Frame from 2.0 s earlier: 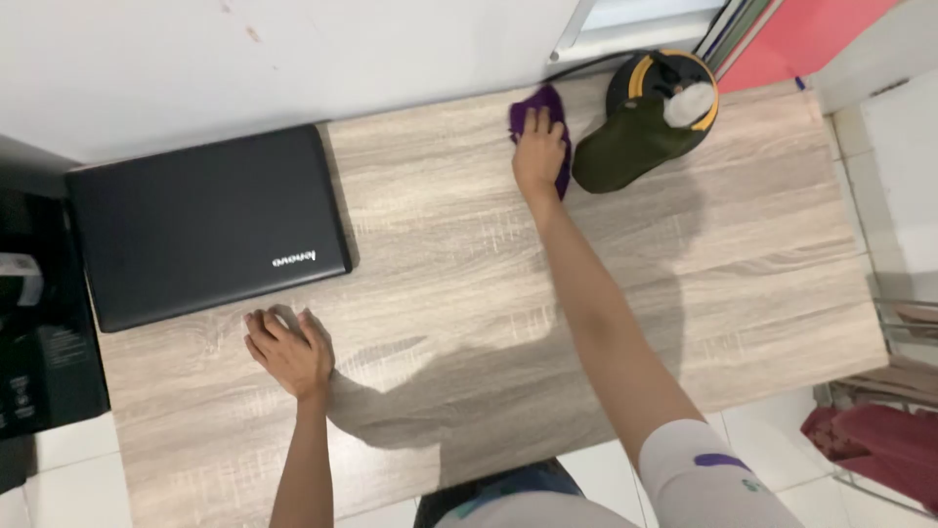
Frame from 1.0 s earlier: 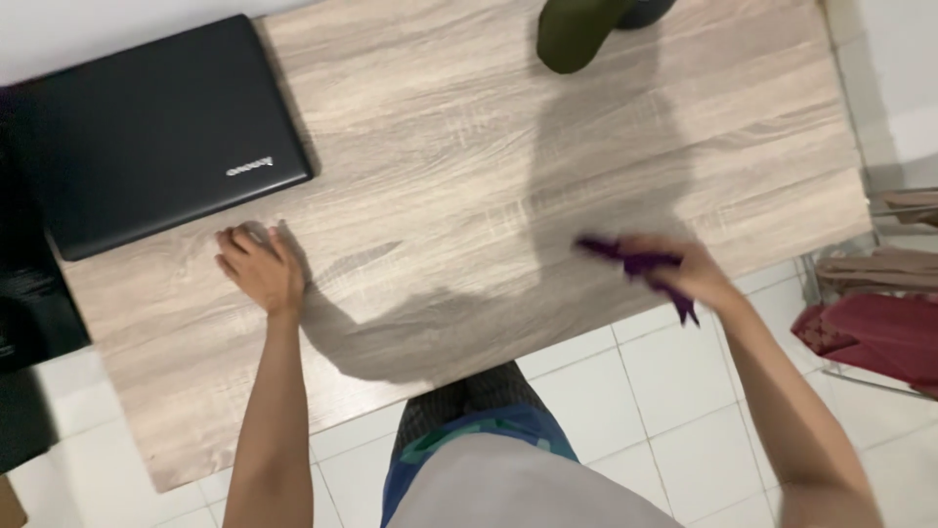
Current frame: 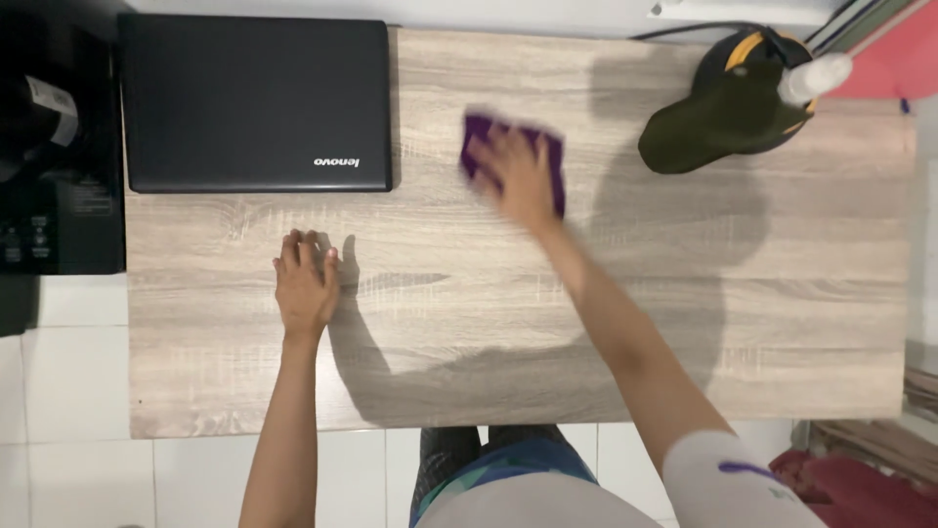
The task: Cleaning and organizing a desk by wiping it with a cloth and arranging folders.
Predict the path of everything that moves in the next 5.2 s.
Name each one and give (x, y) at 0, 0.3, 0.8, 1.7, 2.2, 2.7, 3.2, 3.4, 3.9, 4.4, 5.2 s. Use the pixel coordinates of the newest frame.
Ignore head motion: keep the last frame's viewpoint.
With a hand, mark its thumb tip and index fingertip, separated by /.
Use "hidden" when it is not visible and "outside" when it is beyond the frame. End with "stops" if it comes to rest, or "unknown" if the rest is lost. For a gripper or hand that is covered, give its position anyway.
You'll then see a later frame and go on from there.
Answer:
purple cloth: (513, 161) (487, 196) (464, 96) (365, 427) (429, 300) (291, 268) (265, 425) (350, 459) (498, 361) (490, 279) (456, 140)
left hand: (331, 249)/(308, 229) (330, 252)/(309, 239) (293, 336)/(267, 321) (239, 494)/(222, 454) (256, 484)/(223, 463) (240, 491)/(208, 470) (234, 518)/(202, 501) (257, 483)/(225, 464) (398, 347)/(365, 323) (433, 293)/(392, 278) (438, 229)/(402, 206)
right hand: (471, 176)/(470, 141) (476, 207)/(457, 196) (427, 131)/(423, 71) (365, 456)/(317, 435) (391, 316)/(406, 264) (266, 309)/(251, 259) (277, 465)/(227, 450) (362, 478)/(346, 490) (480, 391)/(472, 355) (461, 312)/(464, 265) (420, 171)/(429, 120)

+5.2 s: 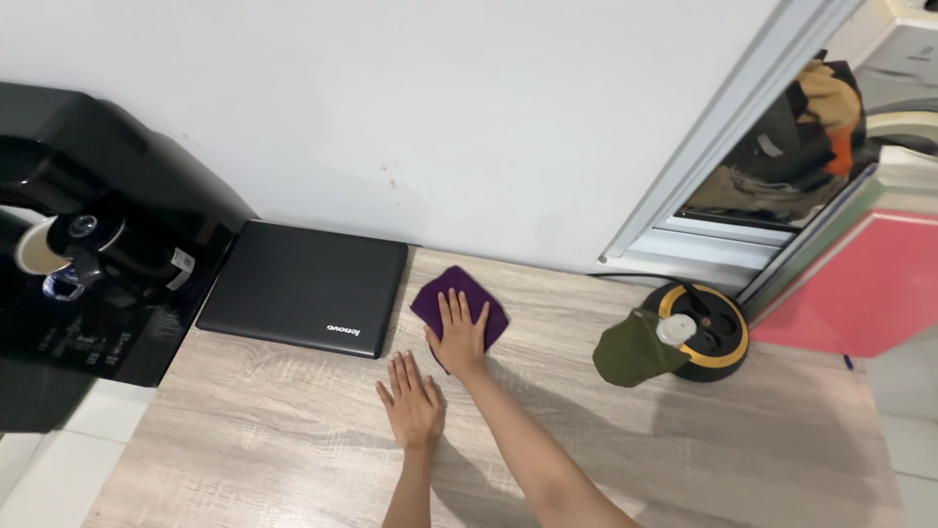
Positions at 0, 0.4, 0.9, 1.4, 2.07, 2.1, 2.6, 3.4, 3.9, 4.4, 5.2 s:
purple cloth: (459, 311) (447, 299) (546, 308) (547, 417) (527, 387) (526, 386) (529, 340) (598, 314) (603, 320) (506, 413) (552, 496)
olive green bottle with white cap: (638, 349) (638, 349) (638, 349) (638, 349) (634, 365) (632, 366) (516, 266) (432, 245) (441, 240) stops
left hand: (427, 376)/(404, 351) (429, 375)/(407, 348) (429, 373)/(408, 347) (512, 361)/(504, 341) (628, 337)/(648, 319) (624, 336)/(645, 320) (489, 253)/(498, 244) (401, 225)/(401, 220) (416, 265)/(382, 242) (355, 464)/(319, 459) outside
right hand: (425, 327)/(442, 293) (416, 317)/(420, 284) (510, 318)/(520, 287) (513, 446)/(512, 406) (496, 418)/(495, 381) (496, 417)/(494, 381) (503, 363)/(498, 330) (570, 337)/(566, 307) (569, 337)/(571, 301) (485, 445)/(472, 406) outside/(517, 485)

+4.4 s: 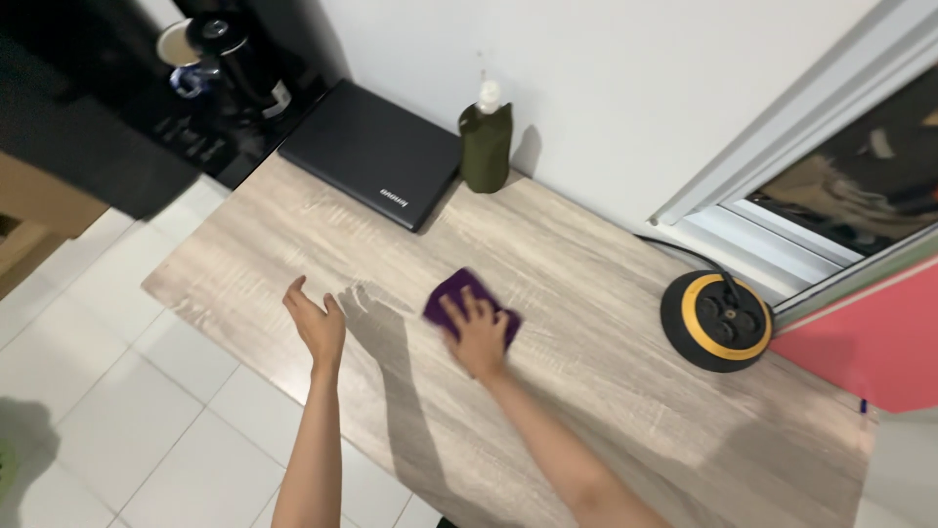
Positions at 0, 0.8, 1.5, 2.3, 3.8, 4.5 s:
purple cloth: (471, 314) (479, 389) (386, 344) (285, 203) (342, 404) (371, 404)
left hand: (329, 295)/(302, 277) (256, 402)/(242, 395) (279, 363)/(245, 364) (277, 350)/(246, 341) (249, 417)/(198, 423) (322, 396)/(294, 375)
right hand: (442, 332)/(444, 296) (447, 410)/(455, 369) (362, 374)/(354, 338) (256, 222)/(252, 192) (329, 447)/(303, 427) (335, 437)/(338, 394)

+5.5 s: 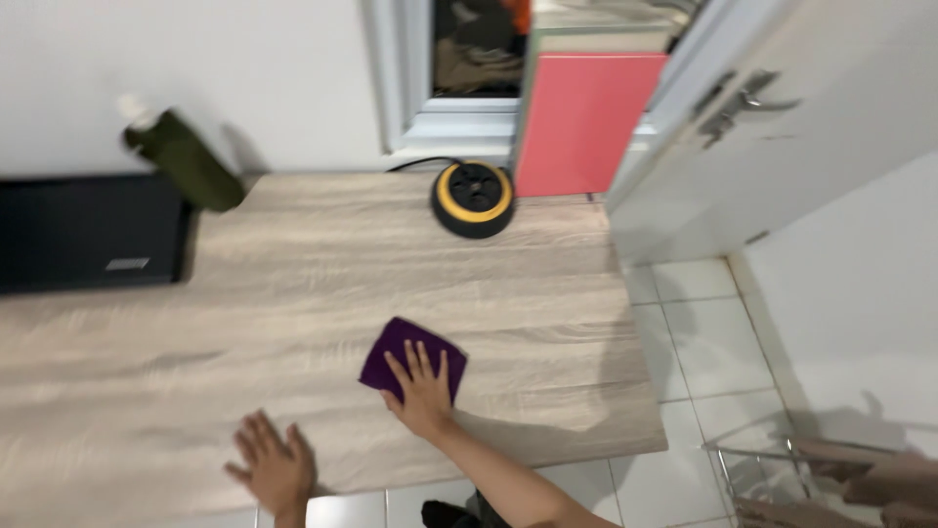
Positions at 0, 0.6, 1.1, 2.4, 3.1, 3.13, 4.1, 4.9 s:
purple cloth: (413, 364) (608, 252) (464, 332) (207, 241) (271, 182) (278, 181) (385, 207) (548, 293)
left hand: (293, 425)/(253, 410) (311, 404)/(286, 390) (326, 362)/(292, 343) (289, 313)/(264, 292) (285, 316)/(259, 293) (285, 316)/(259, 293) (279, 318)/(254, 295) (293, 296)/(259, 290)
right hand: (384, 390)/(391, 350) (576, 252)/(588, 230) (451, 365)/(437, 339) (211, 274)/(187, 255) (264, 200)/(260, 170) (272, 197)/(267, 168) (375, 203)/(406, 184) (553, 270)/(568, 245)

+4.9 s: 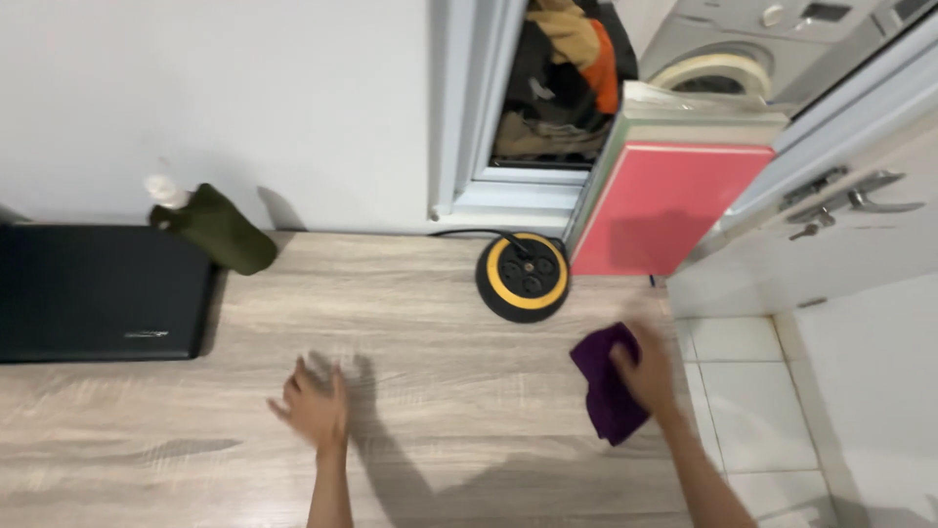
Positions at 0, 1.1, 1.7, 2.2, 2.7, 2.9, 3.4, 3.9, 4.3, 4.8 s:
stack of folders with pink cover: (667, 202) (672, 193) (737, 362) (517, 392) (505, 408) (505, 400) (476, 390) (390, 374) (376, 343) (356, 305)
left hand: (338, 370)/(304, 360) (644, 198)/(592, 153) (651, 389)/(595, 300) (461, 437)/(428, 381) (450, 475)/(409, 371) (449, 467)/(425, 382) (450, 431)/(404, 375) (382, 413)/(365, 405) (376, 376)/(376, 377) (367, 333)/(369, 336)
right hand: (613, 348)/(630, 320) (696, 210)/(700, 186) (700, 382)/(715, 343) (544, 417)/(547, 395) (552, 439)/(545, 391) (550, 435)/(548, 385) (535, 385)/(526, 346) (408, 324)/(428, 300) (383, 296)/(409, 291) (418, 281)/(440, 241)

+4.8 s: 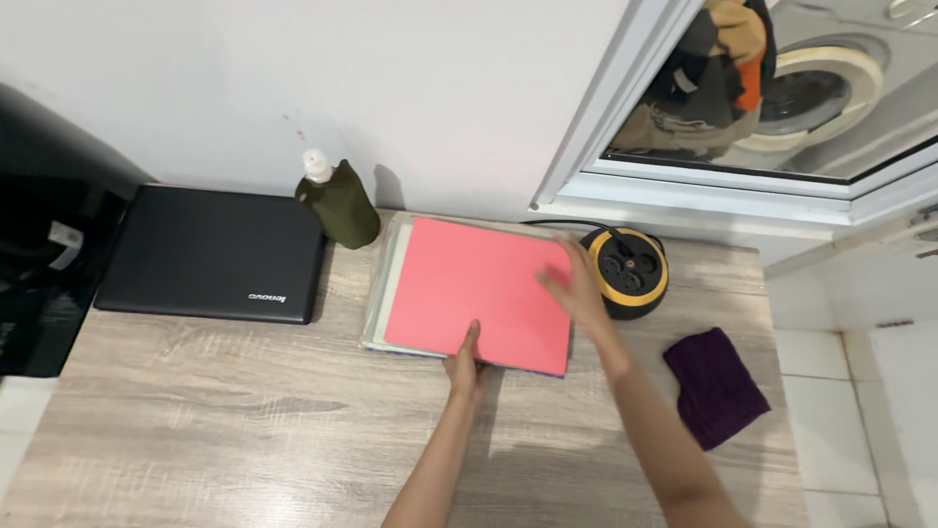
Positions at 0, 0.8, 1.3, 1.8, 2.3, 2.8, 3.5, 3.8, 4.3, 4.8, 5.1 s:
purple cloth: (715, 386) (715, 386) (715, 386) (722, 391) (709, 388) (438, 467) (681, 388) (548, 386) (420, 462) (641, 466) (794, 475)
stack of folders with pink cover: (473, 295) (485, 271) (487, 267) (480, 260) stops
left hand: (475, 323)/(467, 323) (459, 303)/(474, 302) (421, 308)/(438, 302) (347, 369)/(339, 364) (307, 477)/(285, 495) (347, 470)/(324, 444) (339, 462)/(314, 437) (327, 464)/(300, 441) (330, 470)/(297, 446) (471, 443)/(445, 407) (489, 438)/(462, 402)
right hand: (535, 276)/(558, 236) (559, 323)/(562, 303) (554, 319)/(569, 294) (695, 383)/(725, 358) (695, 388)/(707, 372) (412, 518)/(410, 474) (634, 381)/(669, 360) (522, 403)/(540, 381) (388, 513)/(385, 471) (618, 475)/(638, 447) (781, 461)/(810, 447)

